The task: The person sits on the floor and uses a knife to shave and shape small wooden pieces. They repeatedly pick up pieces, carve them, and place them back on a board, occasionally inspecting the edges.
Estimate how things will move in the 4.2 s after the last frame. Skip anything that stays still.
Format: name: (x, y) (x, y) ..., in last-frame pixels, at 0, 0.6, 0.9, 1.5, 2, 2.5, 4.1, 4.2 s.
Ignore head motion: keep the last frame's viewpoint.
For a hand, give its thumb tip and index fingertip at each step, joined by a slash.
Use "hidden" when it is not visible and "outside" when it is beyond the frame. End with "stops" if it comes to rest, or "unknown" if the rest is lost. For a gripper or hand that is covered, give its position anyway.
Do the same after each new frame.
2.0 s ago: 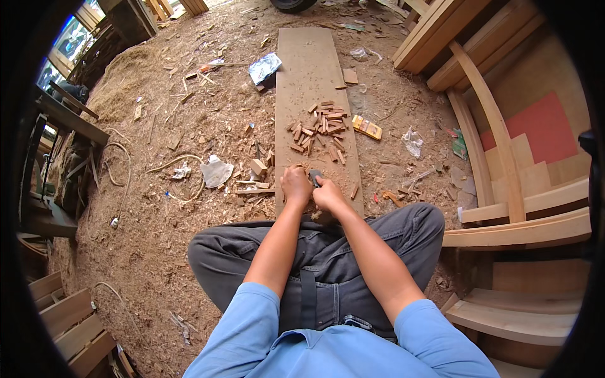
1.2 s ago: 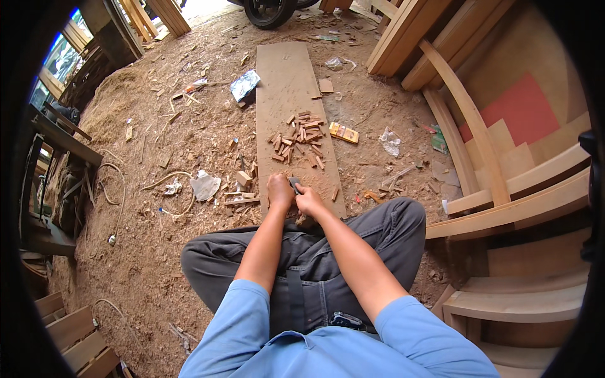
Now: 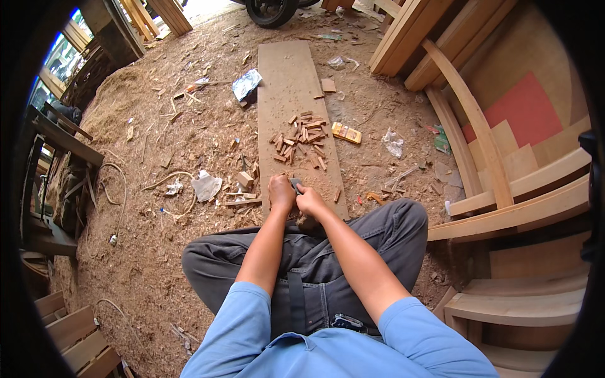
dark flat chisel-like knife: (298, 189) (297, 189) (297, 189) (296, 184) (296, 177) (308, 176) (293, 178) (294, 178)
small wooden peg: (287, 177) (287, 176) (285, 175) (283, 173) (282, 174) (286, 172) (268, 158) (268, 158)
left hand: (286, 184)/(287, 184) (286, 183)/(287, 184) (286, 183)/(286, 184) (287, 182)/(285, 183) (286, 182)/(286, 184) (288, 175)/(287, 174) (269, 165)/(269, 159) (269, 165)/(270, 159)
right hand: (299, 199)/(297, 186) (296, 197)/(296, 185) (297, 198)/(297, 186) (295, 193)/(297, 182) (294, 183)/(297, 178) (305, 181)/(304, 168) (292, 194)/(284, 164) (292, 194)/(284, 164)

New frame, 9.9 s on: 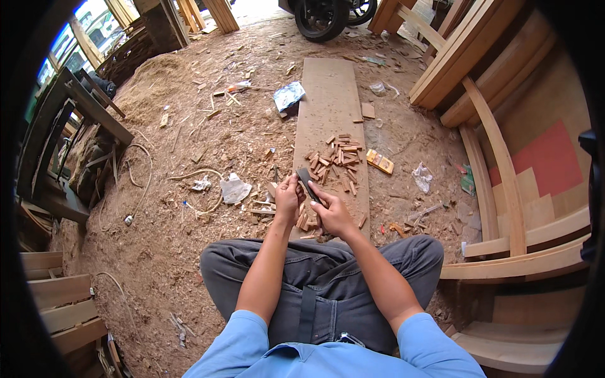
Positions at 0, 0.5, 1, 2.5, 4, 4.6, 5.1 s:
dark flat chisel-like knife: (314, 196) (317, 197) (311, 200) (315, 202) (314, 202) (323, 194) (332, 188)
small wooden peg: (294, 175) (298, 174) (292, 176) (297, 179) (292, 175) (310, 180) (303, 175)
left hand: (294, 174)/(299, 181) (295, 173)/(300, 181) (290, 175)/(297, 178) (297, 182)/(299, 186) (290, 177)/(297, 179) (307, 184)/(308, 184) (300, 179)/(305, 180)
right hand: (311, 204)/(309, 183) (313, 205)/(311, 185) (308, 207)/(305, 186) (312, 207)/(310, 189) (311, 210)/(307, 190) (319, 199)/(318, 182) (326, 195)/(327, 172)

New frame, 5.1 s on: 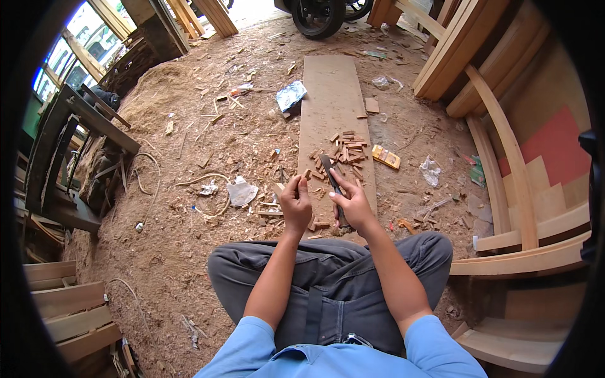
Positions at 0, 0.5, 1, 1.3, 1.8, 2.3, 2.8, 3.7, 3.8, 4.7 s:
dark flat chisel-like knife: (336, 187) (318, 202) (318, 196) (396, 168) (321, 200) (354, 177) (322, 192) (354, 179) (332, 183) (370, 173)
small wooden peg: (306, 175) (293, 171) (302, 171) (316, 182) (295, 174) (321, 182) (294, 176) (314, 173) (306, 173) (301, 170)
left hand: (303, 179)/(308, 180) (291, 175)/(295, 175) (302, 173)/(305, 174) (315, 185)/(320, 189) (292, 173)/(299, 177) (320, 184)/(324, 188) (288, 174)/(298, 176) (312, 178)/(316, 179) (304, 177)/(311, 179) (300, 174)/(306, 176)
right hand: (330, 194)/(330, 171) (314, 214)/(308, 187) (314, 206)/(315, 186) (389, 162)/(398, 148) (317, 209)/(312, 184) (350, 173)/(359, 154) (317, 202)/(314, 176) (350, 181)/(357, 161) (326, 192)/(329, 169) (365, 172)/(374, 158)

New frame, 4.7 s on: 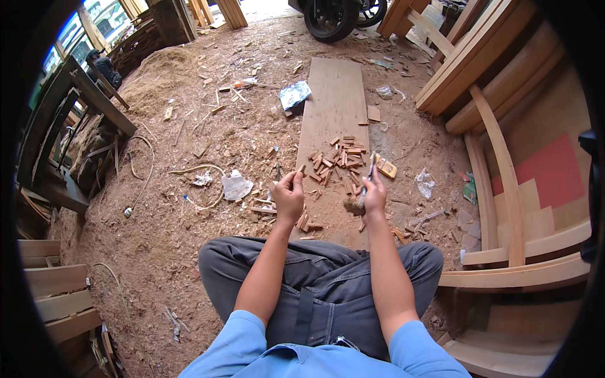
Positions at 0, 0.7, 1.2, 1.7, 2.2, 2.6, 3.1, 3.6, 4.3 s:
dark flat chisel-like knife: (368, 180) (313, 196) (357, 181) (306, 195) (307, 188) (306, 213) (318, 267) (379, 219) (325, 277)
small wooden peg: (301, 170) (295, 168) (301, 164) (282, 159) (288, 155) (283, 170) (300, 219) (314, 230) (298, 228)
left hand: (299, 174)/(305, 176) (292, 170)/(299, 173) (299, 168)/(306, 172) (275, 161)/(285, 169) (285, 161)/(294, 162) (281, 175)/(290, 172) (294, 229)/(298, 219) (306, 239)/(305, 230) (292, 237)/(302, 230)
right hand: (363, 178)/(373, 165) (308, 206)/(308, 184) (352, 178)/(361, 162) (304, 210)/(301, 181) (304, 201)/(305, 174) (303, 230)/(301, 197) (312, 283)/(317, 246) (375, 214)/(390, 185) (321, 293)/(321, 257)

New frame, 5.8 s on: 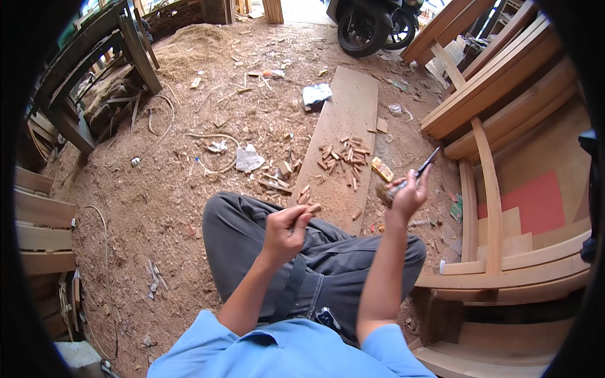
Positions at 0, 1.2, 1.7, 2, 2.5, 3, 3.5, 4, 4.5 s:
dark flat chisel-like knife: (413, 177) (350, 224) (332, 229) (423, 181) (328, 230) (361, 210) (332, 219) (341, 224) (341, 229)
small wooden peg: (313, 209) (311, 185) (316, 181) (310, 200) (312, 180) (301, 181) (314, 172) (313, 177) (318, 180)
left hand: (308, 206)/(312, 206) (300, 187)/(313, 196) (313, 183)/(322, 185) (308, 200)/(316, 205) (302, 180)/(316, 186) (292, 183)/(306, 193) (306, 176)/(317, 181) (299, 177)/(315, 188) (308, 177)/(323, 184)
right hand: (408, 173)/(423, 162) (345, 241)/(355, 206) (323, 243)/(331, 212) (416, 176)/(433, 159) (321, 248)/(329, 214) (355, 225)/(368, 190) (324, 234)/(329, 199) (336, 240)/(344, 204) (331, 251)/(339, 215)

